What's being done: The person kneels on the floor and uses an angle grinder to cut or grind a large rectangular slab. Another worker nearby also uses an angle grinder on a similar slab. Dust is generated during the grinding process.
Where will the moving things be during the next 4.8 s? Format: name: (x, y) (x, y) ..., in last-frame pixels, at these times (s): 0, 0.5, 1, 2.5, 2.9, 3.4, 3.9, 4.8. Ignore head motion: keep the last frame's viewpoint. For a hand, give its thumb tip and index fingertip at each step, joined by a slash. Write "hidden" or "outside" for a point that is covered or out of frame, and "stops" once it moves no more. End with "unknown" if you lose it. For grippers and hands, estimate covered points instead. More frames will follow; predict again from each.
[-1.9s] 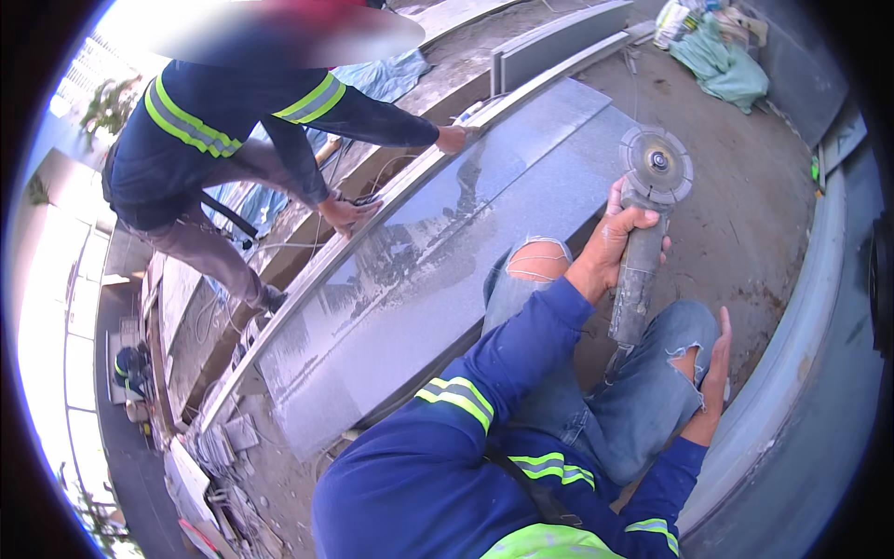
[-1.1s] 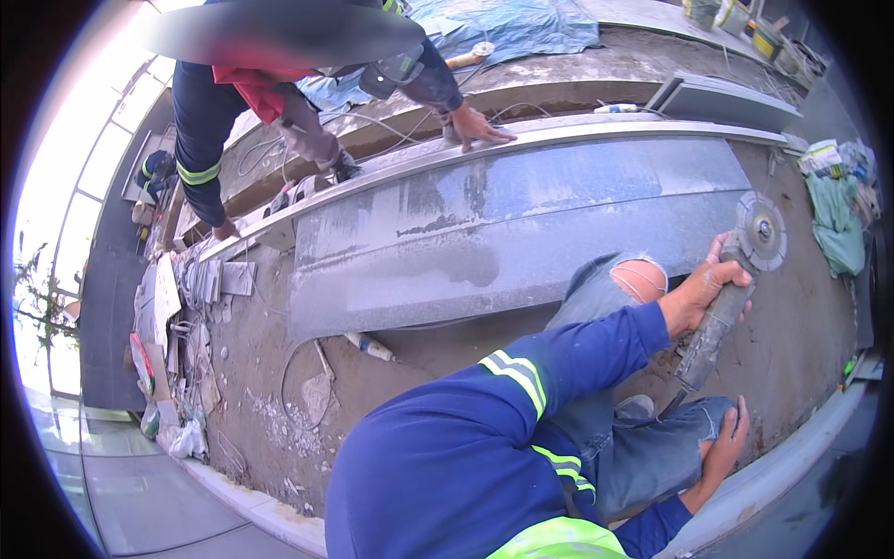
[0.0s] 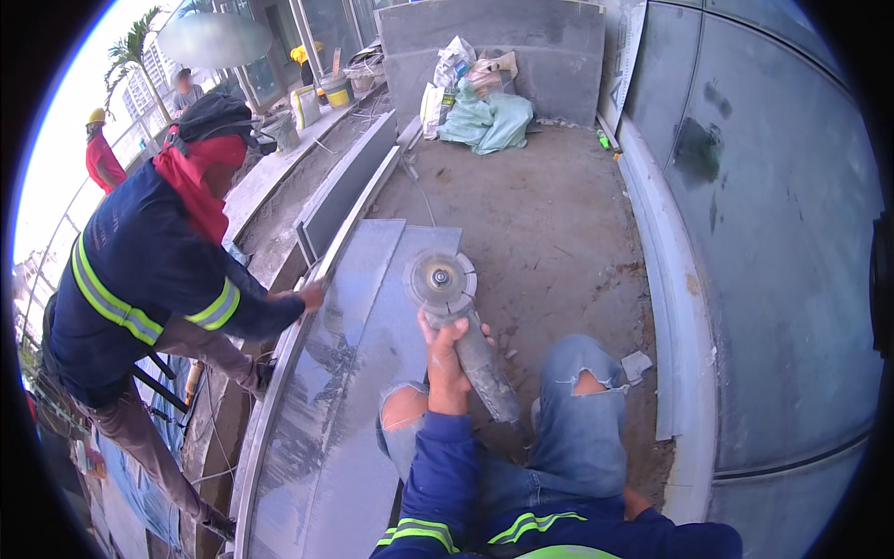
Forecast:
gray angle grinder: (465, 335) (506, 342) (523, 350) (488, 366) (489, 366) (490, 368) (485, 368) (502, 375)
left hand: (464, 326)/(437, 299) (514, 326)/(475, 290) (533, 345)/(500, 306) (510, 266)/(512, 284) (503, 272)/(504, 287) (496, 242)/(497, 275) (501, 271)/(494, 279) (509, 344)/(478, 316)
right hand: (601, 464)/(598, 466) (571, 274)/(560, 272) (524, 256)/(524, 288) (494, 280)/(480, 289) (495, 283)/(480, 289) (490, 274)/(475, 285) (495, 274)/(476, 285) (500, 307)/(512, 273)

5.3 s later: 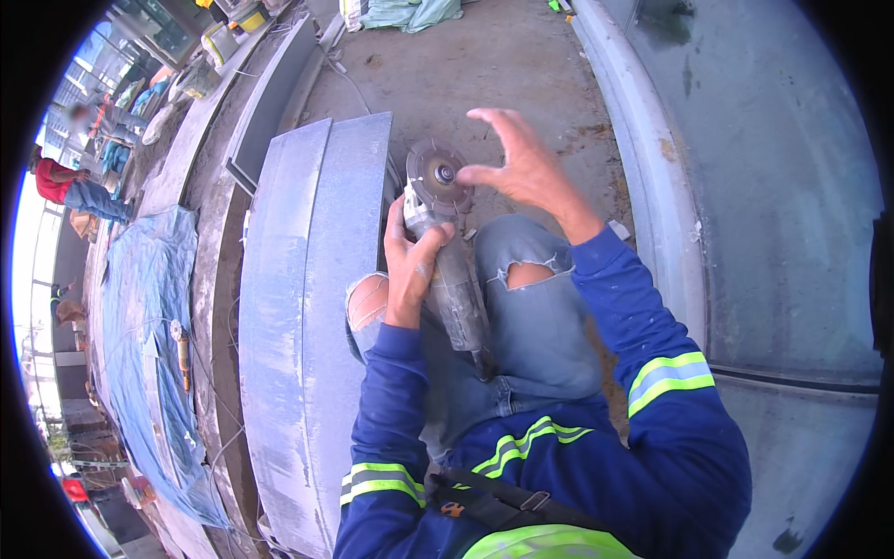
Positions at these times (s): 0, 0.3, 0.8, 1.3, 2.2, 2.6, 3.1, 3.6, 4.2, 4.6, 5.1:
gray angle grinder: (447, 252) (431, 250) (423, 249) (422, 247) (420, 247) (423, 246) (436, 253) (449, 254) (401, 234) (376, 257) (398, 244)
left hand: (444, 228)/(419, 191) (429, 229)/(418, 195) (417, 230)/(406, 193) (416, 232)/(405, 193) (417, 232)/(406, 194) (424, 233)/(409, 196) (448, 239)/(432, 194) (465, 240)/(442, 191) (388, 219)/(374, 213) (343, 246)/(373, 236) (344, 207)/(376, 210)
right hand: (468, 164)/(483, 109) (444, 178)/(431, 145) (423, 190)/(410, 164) (417, 172)/(395, 117) (436, 166)/(423, 165) (409, 187)/(410, 166) (361, 185)/(413, 171) (408, 132)/(445, 144) (428, 307)/(428, 271) (408, 326)/(406, 295) (409, 315)/(408, 291)

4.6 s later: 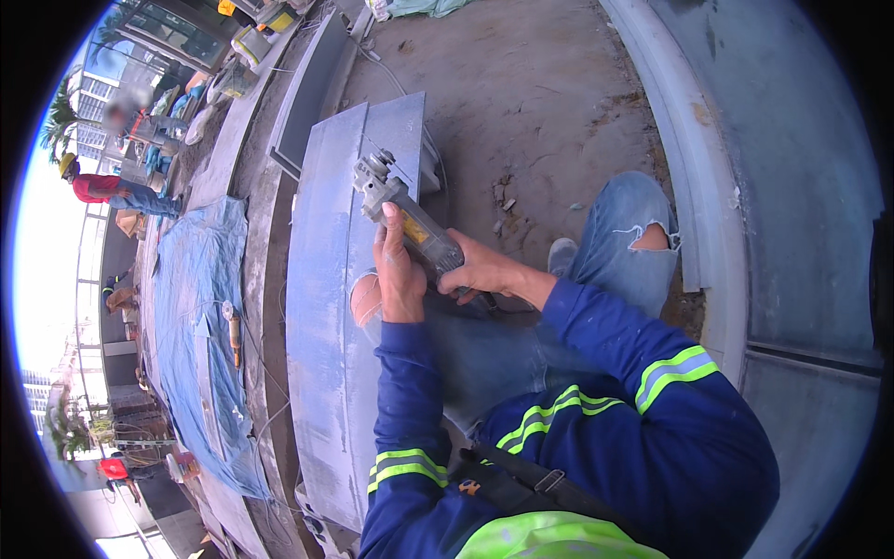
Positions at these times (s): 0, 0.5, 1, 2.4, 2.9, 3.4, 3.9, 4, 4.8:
gray angle grinder: (408, 221) (431, 210) (447, 176) (409, 99) (409, 98) (408, 100) (408, 103) (407, 104) (409, 111)
left hand: (374, 210)/(405, 203) (378, 179)/(411, 181) (435, 148)/(442, 166) (407, 91)/(406, 96) (404, 88)/(406, 96) (405, 92)/(405, 97) (404, 95)/(399, 99) (404, 96)/(398, 100) (407, 97)/(410, 113)
right hand: (438, 285)/(438, 257) (439, 274)/(441, 253) (437, 216)/(444, 213) (409, 100)/(403, 126) (409, 100)/(403, 124) (411, 98)/(404, 122) (410, 101)/(400, 125) stops

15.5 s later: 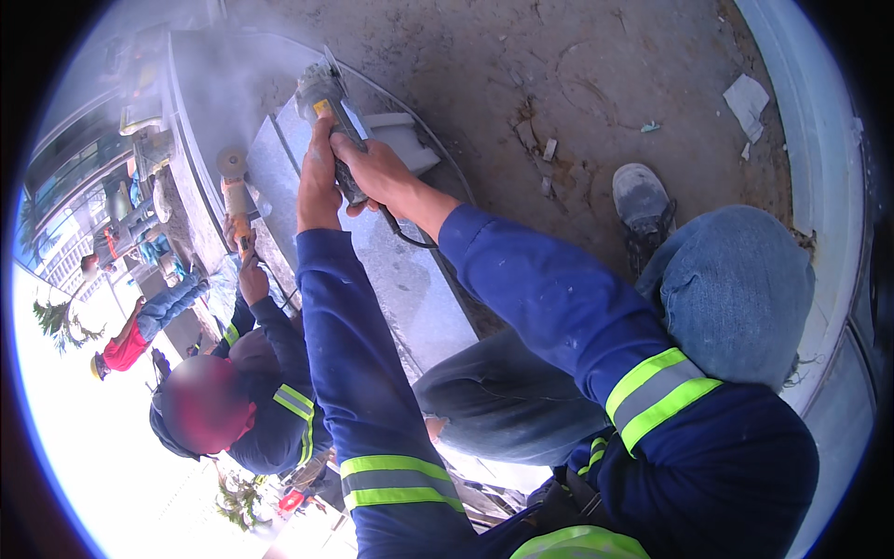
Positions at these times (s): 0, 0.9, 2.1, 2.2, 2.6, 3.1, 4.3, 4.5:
left hand: (324, 110)/(352, 125) (336, 118)/(359, 134) (327, 124)/(357, 134) (326, 120)/(355, 133) (328, 122)/(356, 131) (327, 121)/(354, 132) (329, 124)/(356, 135) (331, 129)/(358, 136)
right hand: (335, 136)/(343, 171) (348, 139)/(351, 173) (344, 147)/(351, 180) (341, 144)/(348, 178) (340, 145)/(349, 179) (340, 147)/(350, 178) (342, 152)/(353, 180) (346, 155)/(355, 186)

